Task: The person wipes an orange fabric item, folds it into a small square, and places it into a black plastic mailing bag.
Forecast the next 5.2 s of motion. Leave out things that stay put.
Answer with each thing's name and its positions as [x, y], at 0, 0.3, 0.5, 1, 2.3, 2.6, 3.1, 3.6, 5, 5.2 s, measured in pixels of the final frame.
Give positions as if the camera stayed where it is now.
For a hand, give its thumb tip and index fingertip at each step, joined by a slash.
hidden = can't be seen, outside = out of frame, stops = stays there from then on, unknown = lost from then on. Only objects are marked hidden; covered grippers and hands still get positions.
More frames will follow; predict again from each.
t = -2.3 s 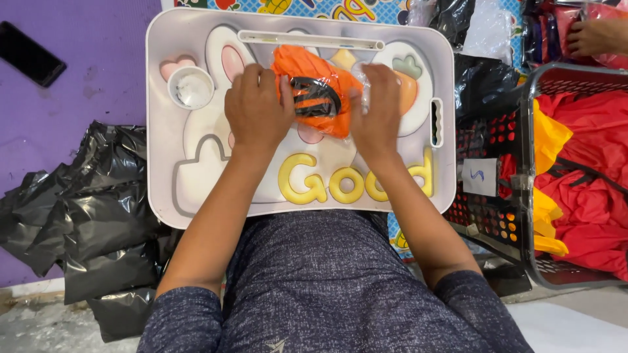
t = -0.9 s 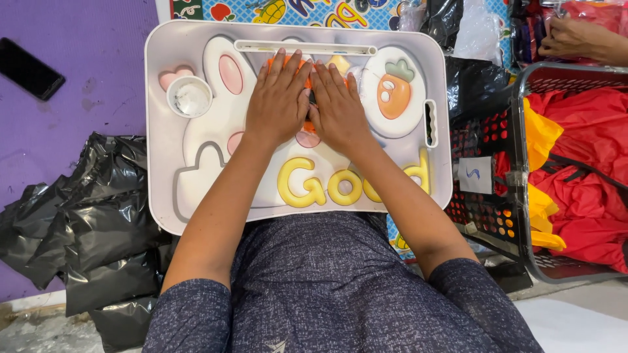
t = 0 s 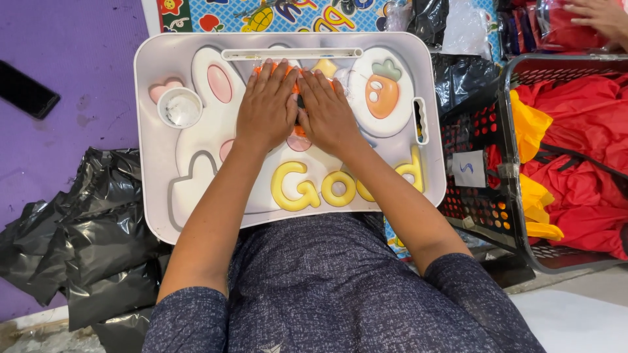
orange fabric item in clear plastic wrap: [296, 99] [296, 99] [296, 99] [295, 96] [300, 91] [307, 91] [312, 95] [317, 92] [327, 109] [328, 110]
black plastic mailing bag: hidden hidden hidden hidden hidden hidden hidden [459, 57] [222, 72] [221, 78]
left hand: [291, 97]/[292, 68] [291, 97]/[290, 70] [292, 96]/[290, 69] [291, 98]/[290, 67] [296, 93]/[296, 64] [296, 97]/[295, 64] [303, 98]/[298, 82] [303, 99]/[305, 73] [204, 121]/[196, 82] [205, 115]/[191, 89]
right hand: [299, 110]/[301, 77] [299, 110]/[301, 77] [299, 109]/[300, 77] [300, 110]/[298, 73] [317, 92]/[324, 50] [446, 47]/[448, 39] [407, 102]/[419, 102] [455, 63]/[455, 53] [320, 92]/[319, 50] [328, 108]/[324, 78]

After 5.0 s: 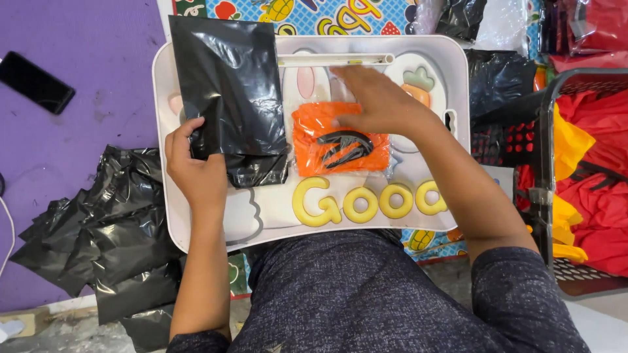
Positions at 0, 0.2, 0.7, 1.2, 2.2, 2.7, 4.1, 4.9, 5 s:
orange fabric item in clear plastic wrap: [341, 138] [342, 139] [353, 147] [383, 174] [337, 159] [343, 158] [338, 133] [335, 125] [332, 123]
black plastic mailing bag: [231, 100] [230, 106] [226, 107] [244, 99] [261, 113] [262, 102] [259, 99] [252, 105] [247, 113]
left hand: [212, 149]/[203, 115] [213, 144]/[197, 122] [226, 141]/[205, 124] [259, 134]/[241, 122] [295, 180]/[286, 151] [304, 161]/[292, 148] [303, 157]/[297, 152] [285, 152]/[262, 159] [285, 143]/[266, 149]
right hand: [334, 121]/[336, 73] [342, 136]/[341, 97] [360, 142]/[369, 114] [402, 157]/[399, 134] [364, 141]/[383, 134] [326, 176]/[362, 130] [312, 137]/[357, 113] [336, 126]/[367, 100] [332, 134]/[375, 106]

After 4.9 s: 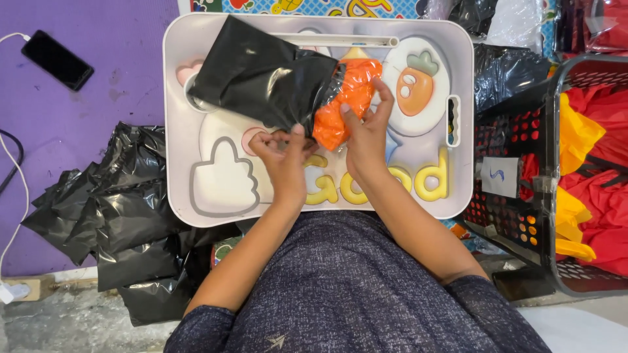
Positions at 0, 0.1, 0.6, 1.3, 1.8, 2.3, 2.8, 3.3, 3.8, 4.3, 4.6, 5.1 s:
orange fabric item in clear plastic wrap: [345, 102] [342, 101] [344, 104] [341, 118] [344, 130] [348, 128] [345, 133] [343, 135] [339, 146] [345, 114] [363, 96] [376, 78]
black plastic mailing bag: [265, 78] [260, 86] [272, 81] [256, 124] [258, 132] [270, 135] [276, 153] [276, 152] [274, 95] [271, 83] [293, 39] outside
left hand: [295, 128]/[272, 135] [295, 117]/[275, 125] [316, 125]/[300, 116] [318, 114]/[306, 79] [330, 103]/[328, 105] [323, 107]/[342, 100] [336, 103]/[340, 104] [336, 100]/[341, 101] [363, 94]/[366, 94] [349, 119]/[340, 76] [294, 96]/[243, 70] [330, 80]/[316, 59]
right hand: [345, 105]/[378, 81] [342, 113]/[385, 88] [324, 120]/[340, 99] [344, 142]/[349, 116] [347, 154]/[354, 104] [349, 131]/[359, 108] [352, 129]/[354, 117] [358, 130]/[350, 127] [346, 119]/[341, 120] [345, 105]/[345, 103] [371, 82]/[377, 75] [353, 99]/[380, 64]

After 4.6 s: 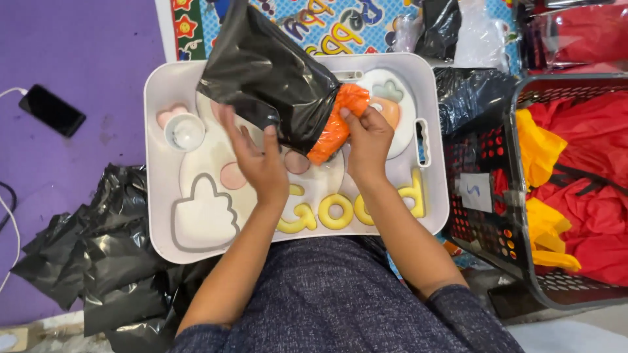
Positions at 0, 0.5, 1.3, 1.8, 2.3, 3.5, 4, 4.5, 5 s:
orange fabric item in clear plastic wrap: [338, 122] [344, 105] [356, 100] [367, 102] [362, 113] hidden hidden hidden hidden
black plastic mailing bag: [270, 78] [251, 37] [282, 44] [288, 42] [273, 41] [304, 37] [327, 58] [340, 82] [326, 74]
left hand: [273, 126]/[226, 108] [302, 110]/[290, 94] [322, 108]/[303, 84] [279, 102]/[247, 98] [385, 144]/[381, 97] [314, 97]/[309, 75] [318, 86]/[305, 68] [347, 135]/[337, 96] [393, 183]/[406, 118]
right hand: [342, 109]/[348, 103] [324, 125]/[347, 93] [335, 117]/[343, 97] [363, 104]/[357, 96] [347, 124]/[352, 142] [342, 87]/[339, 80] [359, 101]/[351, 103] [367, 91]/[363, 88] [382, 113]/[381, 105]

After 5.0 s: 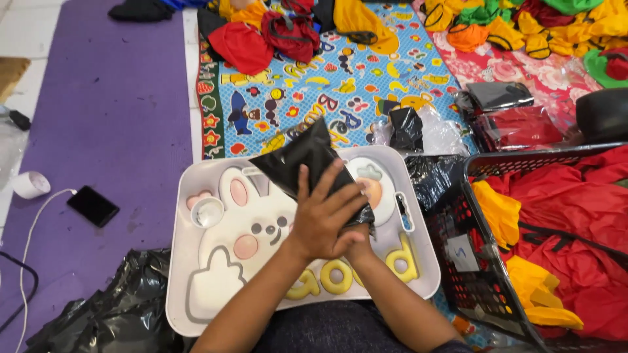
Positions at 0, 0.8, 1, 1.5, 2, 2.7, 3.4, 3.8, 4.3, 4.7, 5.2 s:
black plastic mailing bag: [314, 172] [329, 182] [341, 189] [333, 211] [305, 189] [306, 200] [309, 207] stops
left hand: [366, 243]/[372, 195] [314, 191]/[311, 177] [285, 193]/[281, 172] [312, 215]/[311, 178] [269, 186]/[258, 175] [284, 240]/[271, 228] [315, 250]/[316, 218] [313, 252]/[315, 219] [321, 243]/[312, 214] [319, 242]/[311, 216] [313, 240]/[311, 215]
right hand: [364, 200]/[363, 194] [373, 212]/[372, 198] [356, 200]/[355, 183] [348, 213]/[344, 190] [354, 209]/[356, 192] [325, 232]/[342, 200] [321, 243]/[321, 214] [321, 244]/[320, 213] [322, 255]/[317, 220] stops

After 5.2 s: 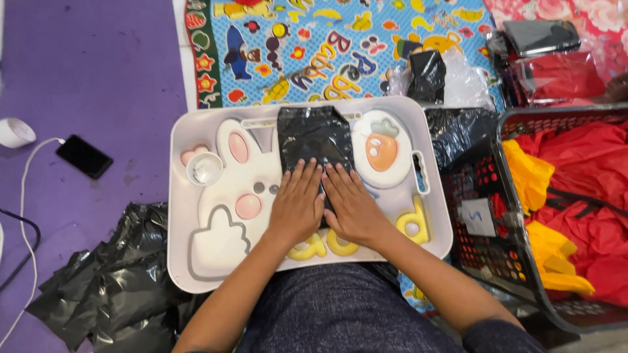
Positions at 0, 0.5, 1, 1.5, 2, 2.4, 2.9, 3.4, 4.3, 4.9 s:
left hand: [321, 196]/[319, 168] [321, 198]/[319, 170] [321, 199]/[319, 171] [320, 201]/[319, 174] [321, 201]/[318, 174] [320, 202]/[318, 175] [318, 203]/[313, 169] [286, 212]/[292, 196] [291, 180]/[275, 157] [311, 167]/[302, 141]
right hand: [325, 212]/[324, 176] [325, 214]/[323, 177] [326, 215]/[324, 178] [325, 217]/[323, 180] [327, 216]/[324, 179] [324, 242]/[323, 187] [332, 231]/[320, 185] [344, 204]/[329, 186] [343, 173]/[356, 154] [315, 172]/[313, 142]

